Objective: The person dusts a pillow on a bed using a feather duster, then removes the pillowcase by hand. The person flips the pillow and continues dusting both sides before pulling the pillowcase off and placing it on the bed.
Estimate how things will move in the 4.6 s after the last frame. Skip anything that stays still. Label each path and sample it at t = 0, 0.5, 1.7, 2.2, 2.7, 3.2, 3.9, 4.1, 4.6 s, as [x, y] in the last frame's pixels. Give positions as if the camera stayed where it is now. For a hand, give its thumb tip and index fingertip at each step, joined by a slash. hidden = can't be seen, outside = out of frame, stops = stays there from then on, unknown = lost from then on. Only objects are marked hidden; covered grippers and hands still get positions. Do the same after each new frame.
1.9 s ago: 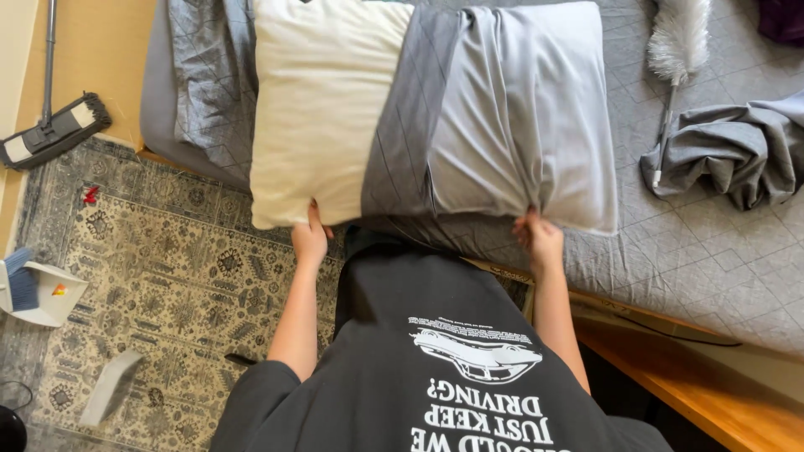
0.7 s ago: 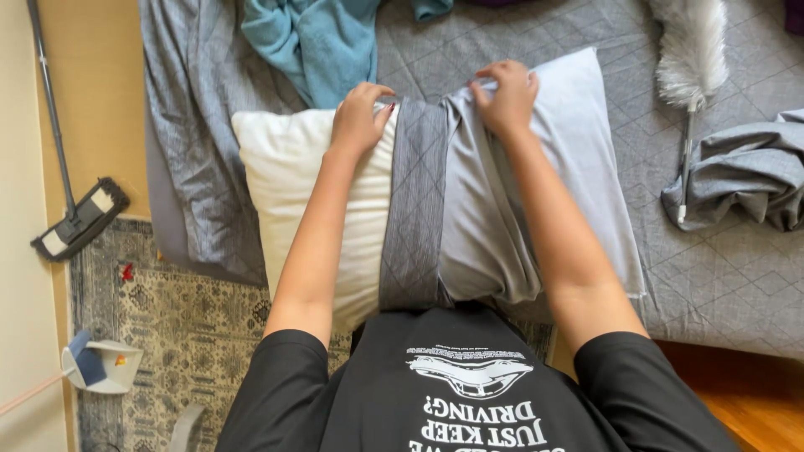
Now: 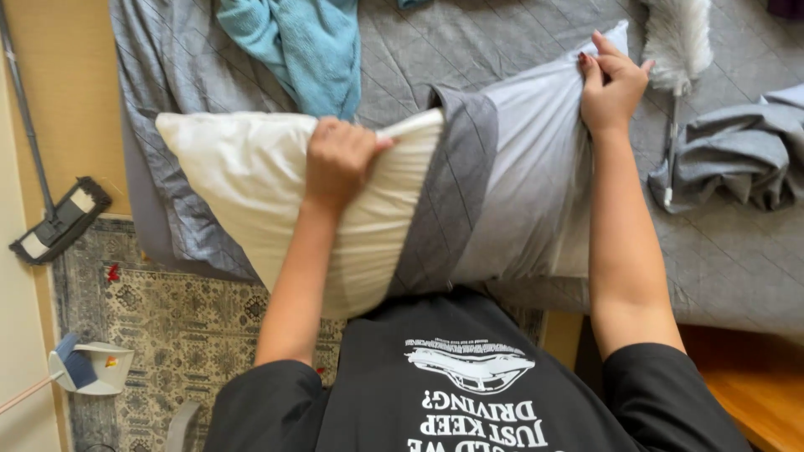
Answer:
white pillow: [383, 201] [409, 176] [404, 194] [396, 195] [395, 211] [388, 209] [369, 192] [377, 170] [372, 186]
light gray pillowcase with dark band: [509, 182] [513, 176] [514, 197] [512, 197] [510, 205] [496, 199] [526, 173] [534, 145] [519, 197]
left hand: [393, 142]/[367, 151] [357, 232]/[335, 216] [341, 262]/[351, 257] [342, 300]/[353, 314] [380, 141]/[385, 150] [397, 94]/[386, 112] [324, 104]/[324, 115] [349, 104]/[353, 90] [369, 270]/[389, 291]
right hand: [588, 57]/[582, 61] [498, 236]/[516, 215] [507, 254]/[489, 266] [510, 294]/[505, 310] [551, 216]/[545, 226] [543, 89]/[568, 83] [783, 119]/[774, 119] [696, 153]/[729, 153] [556, 283]/[527, 275]

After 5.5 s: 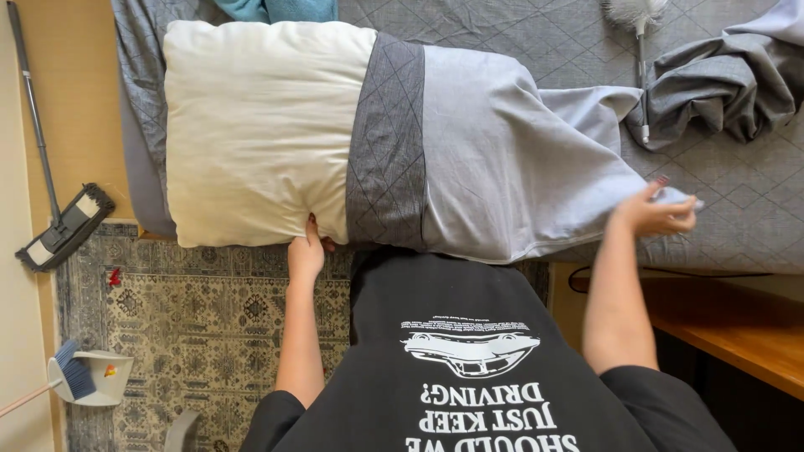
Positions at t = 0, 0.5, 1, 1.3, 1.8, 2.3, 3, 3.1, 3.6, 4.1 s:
white pillow: [345, 141] [342, 149] [321, 147] [325, 143] [318, 140] [305, 142] [278, 103] [278, 103] [284, 116] [273, 118]
light gray pillowcase with dark band: [496, 157] [487, 167] [457, 160] [460, 156] [449, 144] [445, 148] [483, 115] [483, 115] [487, 137] [512, 129]
left hand: [308, 218]/[319, 224] [347, 144]/[352, 159] [335, 64]/[329, 44] [350, 48]/[349, 32] [337, 64]/[338, 70] [307, 61]/[304, 55] [297, 32]/[287, 16] [327, 77]/[323, 66] [312, 179]/[332, 176] [262, 154]/[286, 159]
right hand: [668, 182]/[695, 198] [483, 55]/[495, 44] [467, 87]/[500, 77] [487, 91]/[487, 105] [506, 107]/[504, 114] [519, 3]/[520, 43] [595, 118]/[616, 109] [545, 150]/[554, 150] [489, 196]/[449, 213] [582, 168]/[553, 175]

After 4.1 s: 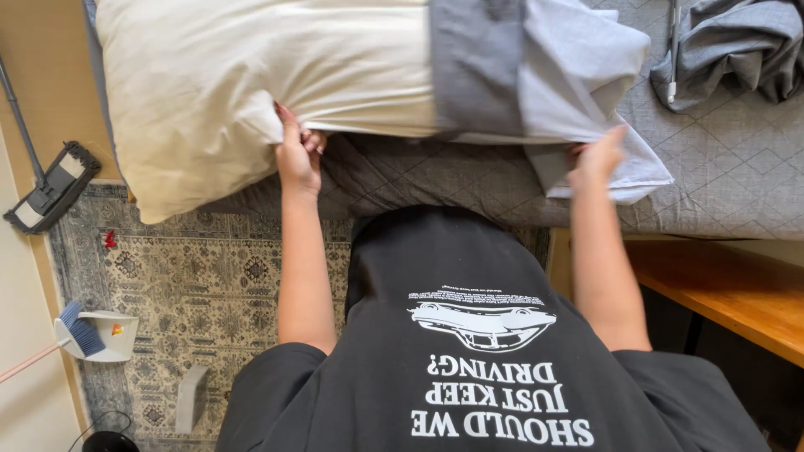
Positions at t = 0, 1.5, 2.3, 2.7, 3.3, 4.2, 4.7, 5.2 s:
white pillow: [295, 63] [351, 75] [337, 60] stops
light gray pillowcase with dark band: [553, 82] [653, 121] [583, 178] [586, 128] [595, 62] [583, 100] outside outside
left hand: [283, 107]/[308, 114] [524, 175]/[527, 149] [449, 90]/[468, 82] [440, 63]/[428, 48] [420, 130]/[429, 126] [469, 90]/[496, 71] [485, 71]/[493, 69] outside
right hand: [628, 126]/[594, 134] [569, 198]/[571, 203] [659, 348]/[702, 322] [713, 202]/[696, 192] [595, 249]/[584, 228] [615, 223]/[601, 187] [624, 187]/[638, 176] outside

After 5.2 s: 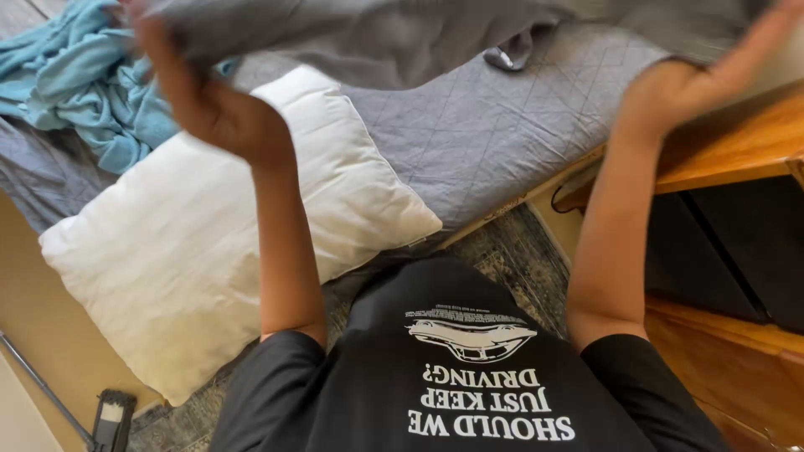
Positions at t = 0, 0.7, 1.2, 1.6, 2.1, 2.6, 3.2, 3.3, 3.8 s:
white pillow: [232, 232] [232, 232] [232, 232] [232, 232] [232, 232] [232, 232] [232, 232] [219, 234] [215, 270]
light gray pillowcase with dark band: [421, 31] [439, 152] [411, 107] [409, 157] [443, 101] [531, 17] [515, 32] stops
left hand: [200, 75]/[154, 30] [323, 201]/[344, 176] [193, 167]/[207, 125] [299, 248]/[316, 223] [444, 244]/[465, 208] [391, 237]/[388, 203] [332, 230]/[324, 210] [300, 245]/[291, 229] [208, 356]/[178, 354]
right hand: [712, 35]/[775, 12] [548, 234]/[521, 211] [628, 173]/[613, 131] [518, 242]/[498, 223] [465, 150]/[451, 152] outside [392, 186]/[397, 174] [380, 199]/[388, 190] [372, 210]/[380, 217]

